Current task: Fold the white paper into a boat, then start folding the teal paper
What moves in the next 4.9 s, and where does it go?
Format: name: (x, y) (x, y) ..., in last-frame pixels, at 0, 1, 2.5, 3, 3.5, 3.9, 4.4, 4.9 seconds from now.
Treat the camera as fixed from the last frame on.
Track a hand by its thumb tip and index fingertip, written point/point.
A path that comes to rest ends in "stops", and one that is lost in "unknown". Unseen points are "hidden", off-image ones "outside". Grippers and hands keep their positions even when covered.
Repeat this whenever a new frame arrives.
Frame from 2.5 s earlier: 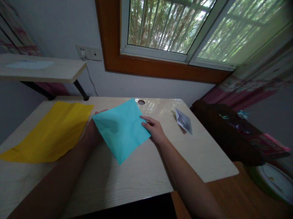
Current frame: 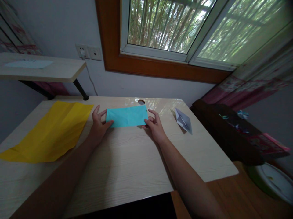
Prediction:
teal paper sheet: (127, 116) (131, 119) (125, 118) (122, 122) (123, 125) (128, 129) (128, 121) (128, 125)
left hand: (114, 120)/(100, 106) (110, 119)/(112, 120) (112, 121)/(114, 120) (115, 125)/(120, 123) (112, 121)/(116, 121) (120, 129)/(122, 128) (121, 131)/(117, 118) (123, 130)/(121, 119)
right hand: (146, 120)/(148, 112) (149, 118)/(148, 115) (142, 124)/(141, 123) (132, 137)/(131, 132) (138, 127)/(135, 117) (136, 130)/(131, 127) (134, 130)/(132, 131) (135, 126)/(138, 124)

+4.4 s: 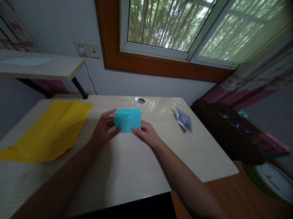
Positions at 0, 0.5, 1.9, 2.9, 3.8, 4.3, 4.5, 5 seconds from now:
teal paper sheet: (128, 120) (128, 124) (127, 137) (127, 136) (126, 132) (124, 142) (125, 139) (126, 135)
left hand: (121, 130)/(117, 117) (122, 130)/(121, 118) (123, 128)/(120, 136) unknown
right hand: (133, 129)/(132, 131) (135, 125)/(138, 124) (130, 130)/(134, 123) (129, 131)/(133, 118) (136, 125)/(137, 127) (130, 130)/(131, 133) (132, 127)/(133, 129) (134, 124)/(134, 126)

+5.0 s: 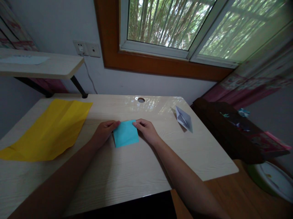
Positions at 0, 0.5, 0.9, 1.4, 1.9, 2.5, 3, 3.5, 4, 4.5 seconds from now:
teal paper sheet: (126, 134) (128, 149) (126, 148) (121, 136) (123, 147) (122, 142) (123, 145) (128, 140) (129, 138) (127, 136)
left hand: (120, 123)/(117, 131) (125, 131)/(123, 135) (124, 130)/(123, 134) (117, 121)/(117, 124) (125, 132)/(124, 135) (123, 128)/(121, 132) (125, 130)/(124, 134) (122, 127)/(120, 131) (121, 124)/(119, 128) (121, 124)/(120, 128)
right hand: (134, 123)/(134, 125) (127, 131)/(127, 134) (128, 132)/(128, 135) (133, 126)/(134, 130) (130, 132)/(131, 134) (137, 124)/(138, 127) (129, 131)/(131, 134) (135, 126)/(136, 129) stops

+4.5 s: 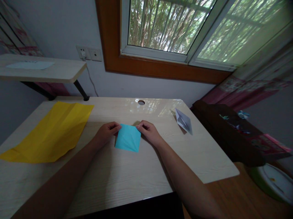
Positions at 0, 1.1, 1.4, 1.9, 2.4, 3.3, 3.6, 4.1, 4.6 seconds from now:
teal paper sheet: (128, 138) (129, 145) (129, 149) (132, 143) (137, 135) (134, 137) (129, 137) (124, 129) (127, 143)
left hand: (122, 127)/(121, 130) (125, 132)/(123, 136) (127, 135)/(125, 140) (125, 132)/(123, 137) (121, 127)/(120, 131) (123, 132)/(128, 127) (121, 127)/(120, 129) (117, 125)/(117, 129) (122, 135)/(121, 139)
right hand: (137, 127)/(138, 130) (131, 132)/(134, 135) (129, 134)/(133, 139) (135, 128)/(139, 133) (142, 122)/(146, 128) (140, 122)/(145, 130) (140, 122)/(141, 133) (137, 126)/(140, 117) (132, 137)/(124, 129)

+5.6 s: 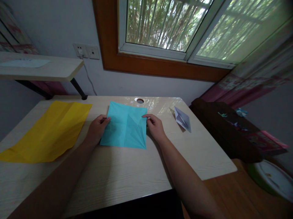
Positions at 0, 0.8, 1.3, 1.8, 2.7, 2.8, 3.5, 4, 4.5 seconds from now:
teal paper sheet: (126, 125) (127, 121) (132, 121) (132, 120) (132, 112) (131, 112) (130, 114) (126, 122) (123, 127)
left hand: (110, 118)/(110, 120) (107, 116)/(107, 114) (110, 128)/(119, 120) (115, 123)/(117, 122) (112, 120)/(108, 123) (112, 121)/(108, 122) (113, 121)/(108, 125) (120, 129)/(111, 111) (121, 127)/(111, 110)
right hand: (148, 119)/(143, 118) (147, 116)/(146, 116) (156, 112)/(151, 115) (153, 117)/(151, 112) (152, 117)/(152, 120) (152, 117)/(153, 120) (152, 117)/(155, 119) (149, 119)/(152, 117) (145, 120)/(145, 114)

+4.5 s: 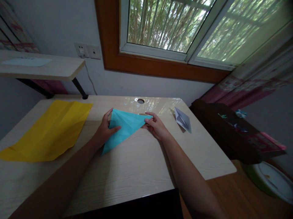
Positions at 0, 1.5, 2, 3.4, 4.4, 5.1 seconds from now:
teal paper sheet: (124, 127) (129, 129) (137, 125) (137, 123) stops
left hand: (122, 127)/(112, 110) (120, 122)/(118, 124) (125, 126)/(124, 124) (125, 131)/(124, 117) (123, 126)/(123, 118) (122, 124)/(122, 121)
right hand: (145, 120)/(146, 114) (135, 128)/(133, 121) (140, 119)/(141, 120) (140, 119)/(138, 118) (140, 120)/(140, 115) (139, 121)/(147, 108)

